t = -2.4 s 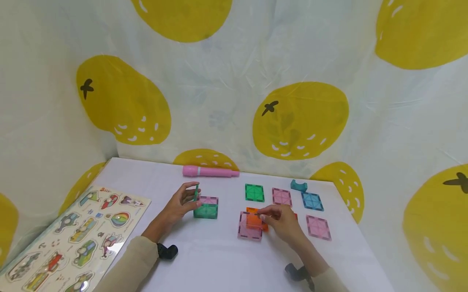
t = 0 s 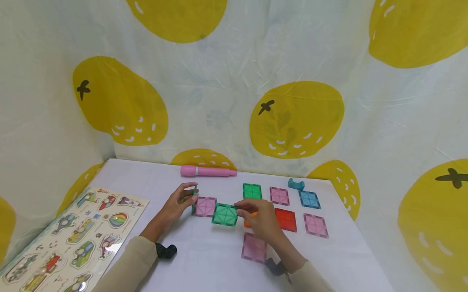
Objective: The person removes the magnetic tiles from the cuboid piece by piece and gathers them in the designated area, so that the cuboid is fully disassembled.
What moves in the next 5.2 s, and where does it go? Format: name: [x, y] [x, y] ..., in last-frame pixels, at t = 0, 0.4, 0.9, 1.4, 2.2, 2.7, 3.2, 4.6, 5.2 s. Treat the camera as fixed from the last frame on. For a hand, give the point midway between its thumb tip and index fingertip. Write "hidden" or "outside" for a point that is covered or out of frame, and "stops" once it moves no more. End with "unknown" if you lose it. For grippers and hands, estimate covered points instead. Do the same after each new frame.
green square magnetic tile: [225, 215] [256, 221] [287, 242] [288, 249] stops
green square magnetic tile: [194, 199] [194, 199] [194, 199] [194, 199] [189, 201] [185, 203] [185, 205] [202, 216] [235, 255]
pink square magnetic tile: [205, 207] [205, 207] [205, 207] [205, 207] [205, 207] [205, 207] [207, 207] [243, 206] [290, 229]
left hand: [200, 191] [200, 192] [200, 192] [201, 191] [192, 191] [188, 197] [185, 206] [203, 219] [237, 257]
right hand: [240, 209] [273, 216] [302, 234] [303, 242] [281, 229] [239, 210] [217, 209] [250, 209] [296, 231]

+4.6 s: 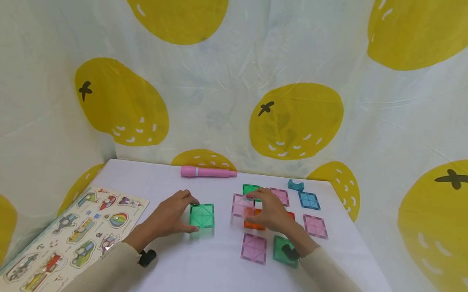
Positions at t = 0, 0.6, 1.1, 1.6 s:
green square magnetic tile: [202, 216] [235, 255] [250, 279] hidden
pink square magnetic tile: [243, 206] [289, 229] [317, 251] hidden
left hand: [203, 219] [236, 257] [253, 284] unknown
right hand: [250, 209] [295, 231] [323, 254] unknown

